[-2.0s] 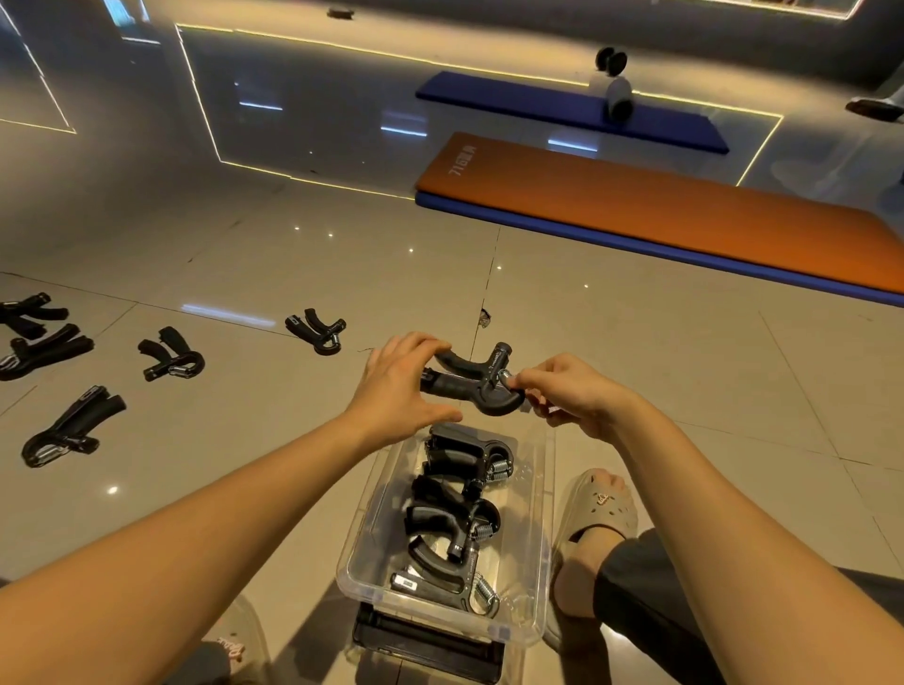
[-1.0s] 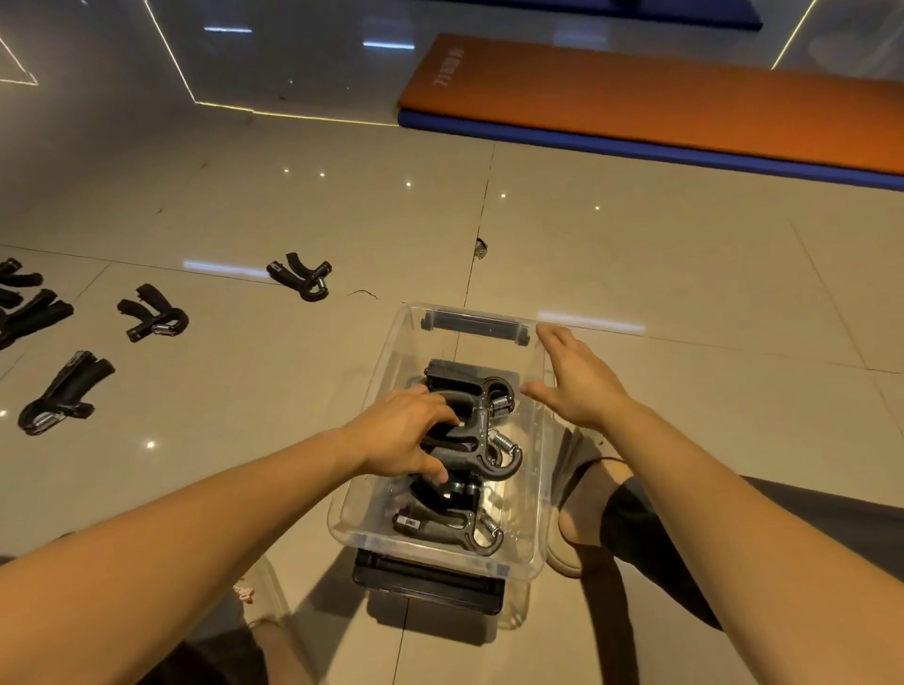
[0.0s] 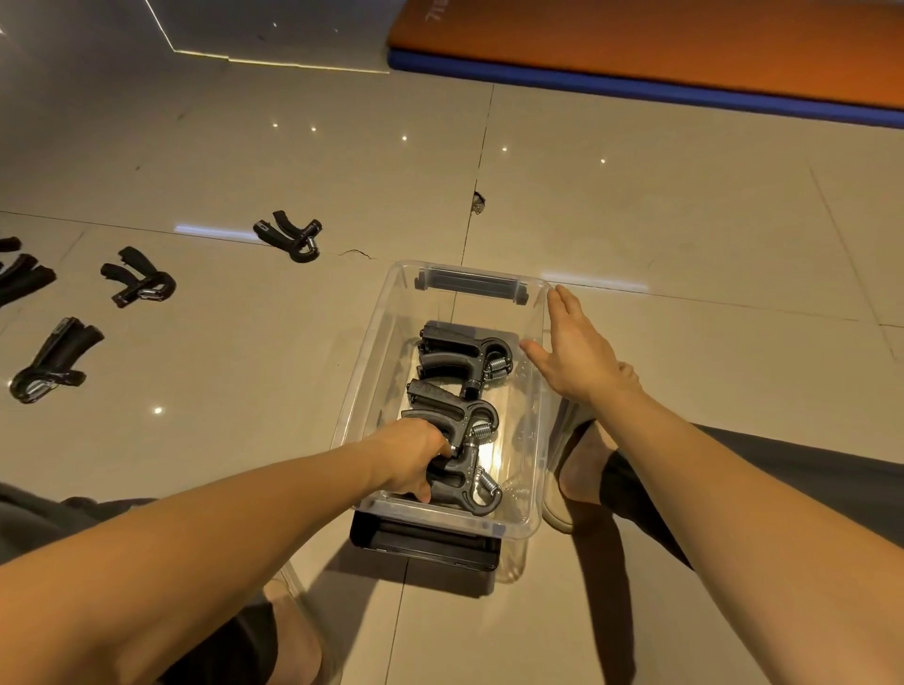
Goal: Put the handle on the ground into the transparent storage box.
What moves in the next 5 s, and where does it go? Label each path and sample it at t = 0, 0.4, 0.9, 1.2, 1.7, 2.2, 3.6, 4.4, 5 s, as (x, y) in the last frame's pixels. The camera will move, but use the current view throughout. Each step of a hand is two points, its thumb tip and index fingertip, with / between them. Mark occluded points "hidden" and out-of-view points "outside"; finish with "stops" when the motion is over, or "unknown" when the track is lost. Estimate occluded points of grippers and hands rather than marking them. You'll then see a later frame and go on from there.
black hand grip strengthener: (463, 480) (461, 470) (432, 461) stops
black hand grip strengthener: hidden hidden hidden hidden outside outside outside (187, 238) (394, 332)
black hand grip strengthener: hidden (101, 520) (101, 520) (101, 520) (101, 520) (76, 534) outside (444, 274) (538, 303)
left hand: (426, 496)/(437, 468) (439, 470)/(450, 427) (326, 396)/(321, 360) outside outside outside outside (232, 281)/(211, 231) (393, 364)/(394, 308)
right hand: (522, 338)/(550, 285) (530, 312)/(542, 275) (399, 293)/(419, 269) (83, 355)/(122, 311) outside (79, 560)/(99, 513) outside (410, 305)/(463, 277) (517, 321)/(562, 305)

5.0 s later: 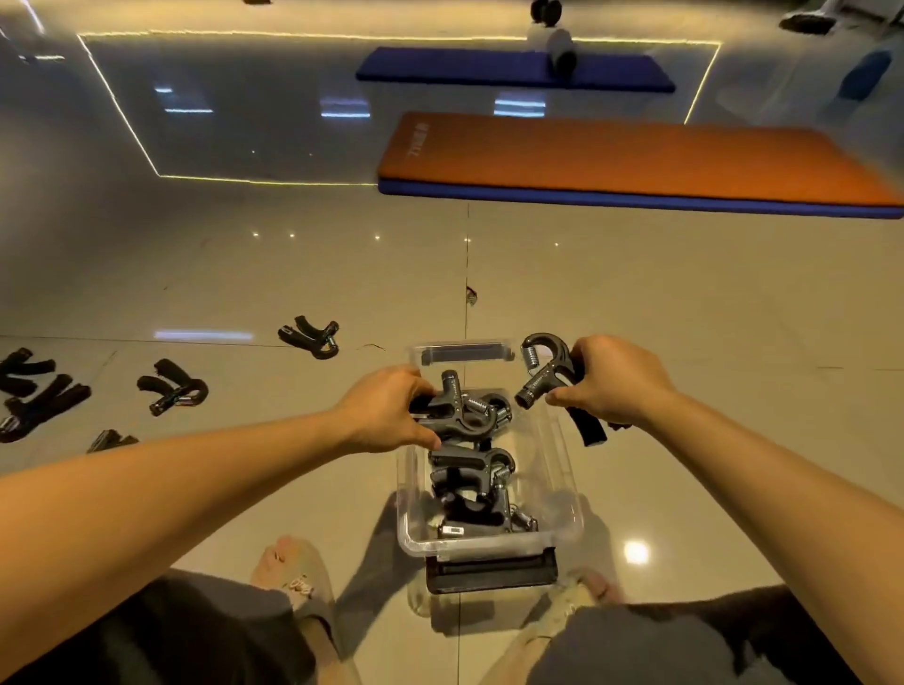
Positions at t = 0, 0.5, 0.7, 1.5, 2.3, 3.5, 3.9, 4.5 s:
black hand grip strengthener: (456, 410) (500, 480) (502, 489) (501, 516) (502, 516) (493, 517) stops
black hand grip strengthener: (557, 377) (559, 369) (552, 364) (556, 381) (555, 379) (512, 383) (512, 364) (504, 382)
left hand: (448, 437)/(439, 391) (493, 505)/(484, 459) (498, 520)/(488, 468) (486, 532)/(486, 494) (490, 521)/(486, 487) (499, 361)/(497, 351) (522, 371)/(514, 355) (488, 398)/(488, 344)
right hand: (544, 392)/(576, 377) (544, 382)/(574, 371) (536, 376)/(565, 364) (541, 392)/(571, 380) (538, 391)/(567, 379) (514, 349)/(513, 356) (516, 342)/(516, 352) (550, 368)/(530, 362)

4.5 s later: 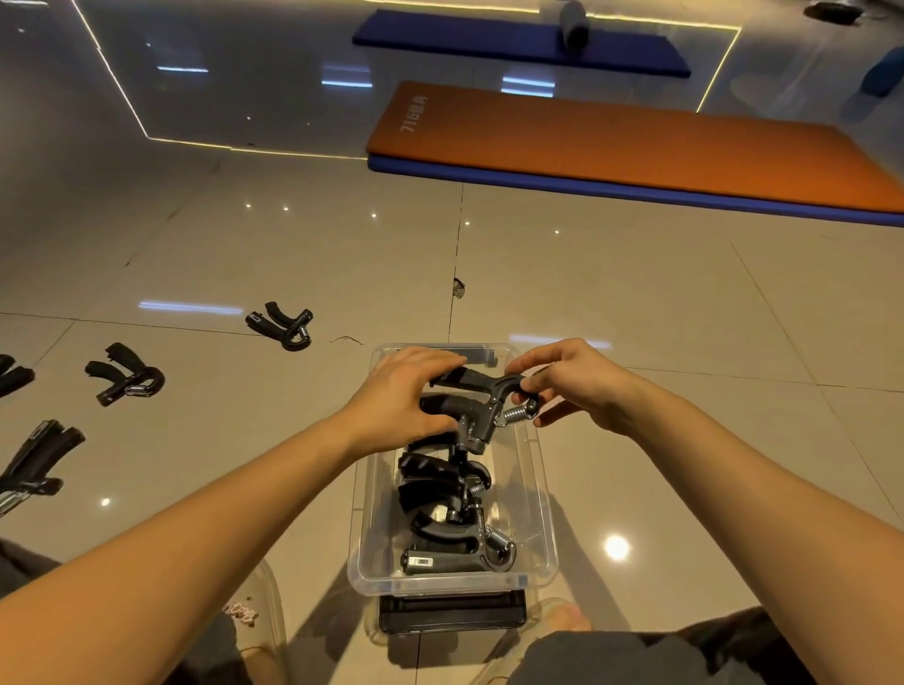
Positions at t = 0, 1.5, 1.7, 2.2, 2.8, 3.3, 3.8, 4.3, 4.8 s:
black hand grip strengthener: (477, 400) (453, 481) (455, 479) (446, 481) stops
black hand grip strengthener: (35, 465) (35, 465) (35, 465) (35, 465) (35, 465) (35, 465) (47, 470) (49, 462) outside
black hand grip strengthener: (124, 374) (124, 374) (124, 374) (124, 374) (124, 374) (124, 374) (113, 372) (137, 405) (158, 428)
left hand: (459, 416)/(463, 353) (442, 490)/(446, 450) (442, 491)/(445, 449) (457, 470)/(454, 427) (133, 402)/(140, 364) outside (72, 442)/(40, 436) (51, 468)/(85, 423) (53, 479)/outside
right hand: (531, 385)/(509, 377) (526, 453)/(530, 384) (526, 453)/(529, 384) (525, 451)/(530, 383) (257, 373)/(274, 351) (155, 368)/(173, 362) (126, 382)/(114, 371) (150, 390)/(110, 380) (159, 436)/(165, 409)

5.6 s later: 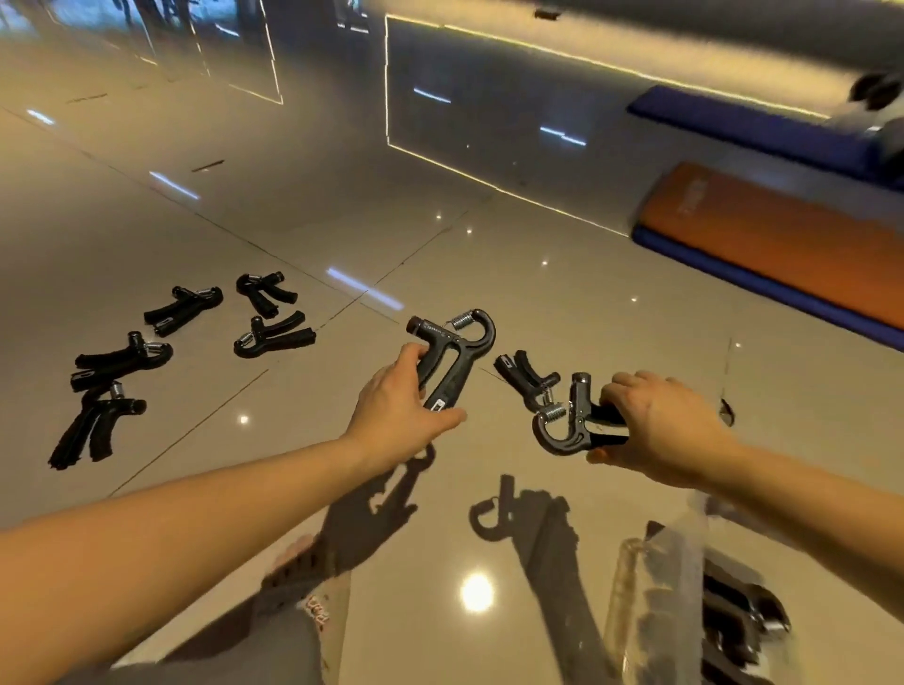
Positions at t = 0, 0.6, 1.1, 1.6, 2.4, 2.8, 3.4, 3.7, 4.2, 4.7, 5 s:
black hand grip strengthener: (451, 357) (749, 546) (813, 623) (809, 610) (865, 613) (838, 603) (818, 625) (809, 626) (803, 627) (809, 630) (818, 632)
black hand grip strengthener: (579, 419) (874, 630) outside outside outside outside outside stops
left hand: (467, 409)/(433, 355) (719, 610)/(708, 517) (766, 657)/(768, 587) (751, 615)/(767, 553) (805, 591)/(804, 591) (759, 578)/(785, 572) (753, 597)/(753, 561) (734, 596)/(747, 554) (732, 600)/(733, 550) (734, 594)/(723, 543) (747, 605)/(732, 546)
right hand: (581, 458)/(598, 418) outside/(894, 618) outside outside outside outside outside outside outside outside outside

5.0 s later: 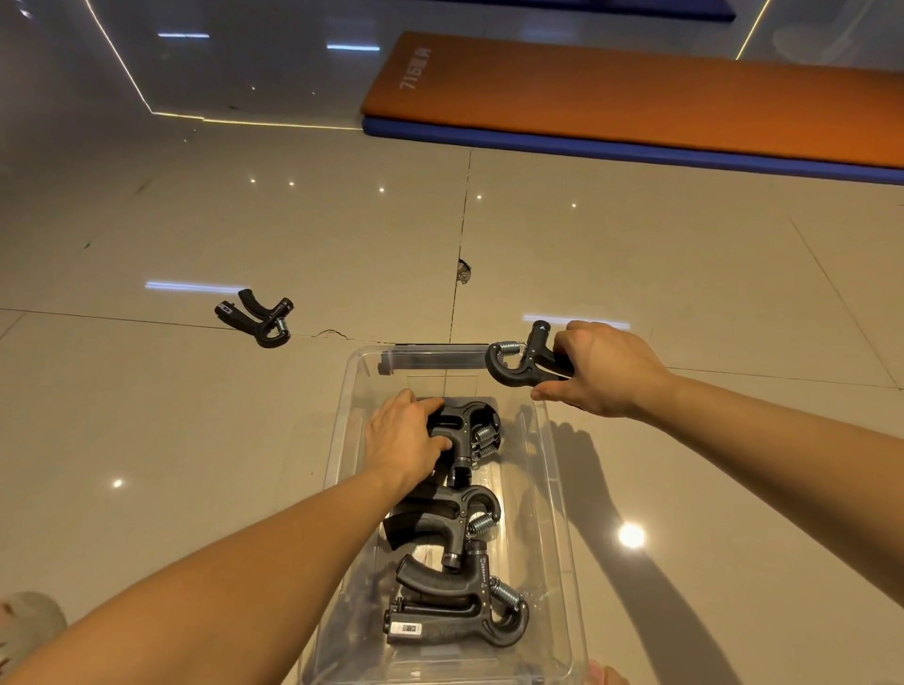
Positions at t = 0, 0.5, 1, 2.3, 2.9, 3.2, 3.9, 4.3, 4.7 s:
black hand grip strengthener: (530, 359) (494, 368) (455, 434) (426, 430) (455, 512) (455, 518) (433, 514) stops
left hand: (452, 433)/(438, 389) (445, 379)/(451, 356) (401, 391)/(414, 360) (422, 452)/(411, 391) (438, 530)/(446, 480) (444, 532)/(454, 473) (366, 447)/(363, 402) outside outside
right hand: (526, 387)/(563, 364) (493, 402)/(531, 367) (467, 362)/(506, 376) (490, 398)/(495, 343) (524, 427)/(522, 353) (528, 446)/(522, 355) (401, 430)/(400, 324) outside/(30, 150) outside/(13, 205)

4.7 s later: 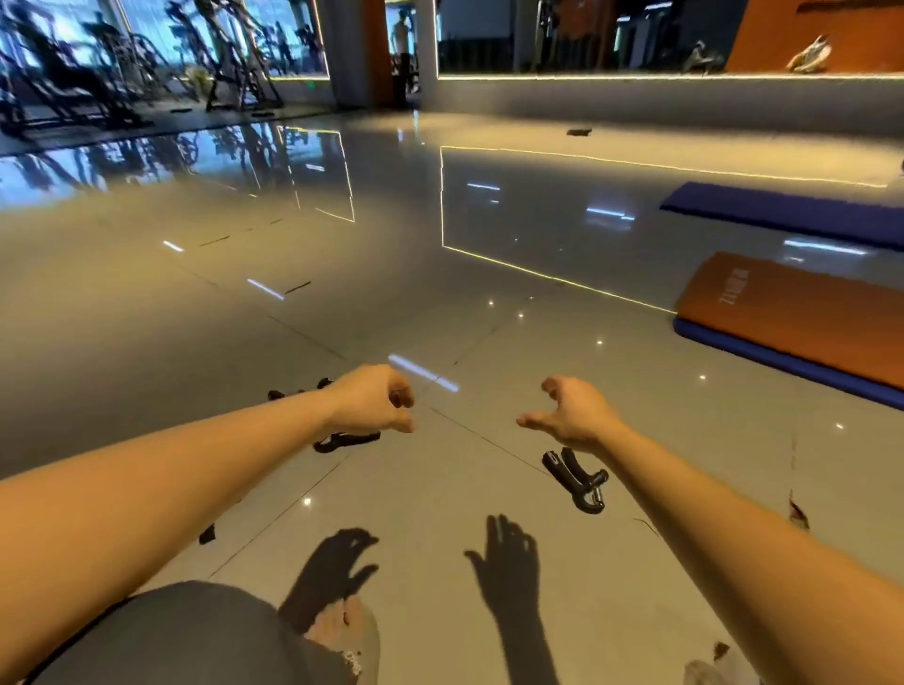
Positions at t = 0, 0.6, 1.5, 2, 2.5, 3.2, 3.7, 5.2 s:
black hand grip strengthener: (346, 439) (347, 431) (378, 471) (374, 489) (404, 490) (580, 496) outside outside
black hand grip strengthener: (576, 480) (564, 462) (500, 472) (513, 485) (494, 486) (717, 504) outside outside
left hand: (418, 425)/(414, 406) (379, 454)/(365, 421) (411, 484)/(402, 485) (388, 498)/(357, 489) (404, 507)/(391, 479) (576, 534)/(572, 470) outside outside/(836, 684)
right hand: (513, 418)/(542, 385) (530, 464)/(561, 452) (473, 499)/(483, 506) (506, 511)/(535, 504) (501, 509)/(518, 500) (748, 553)/(755, 494) outside outside

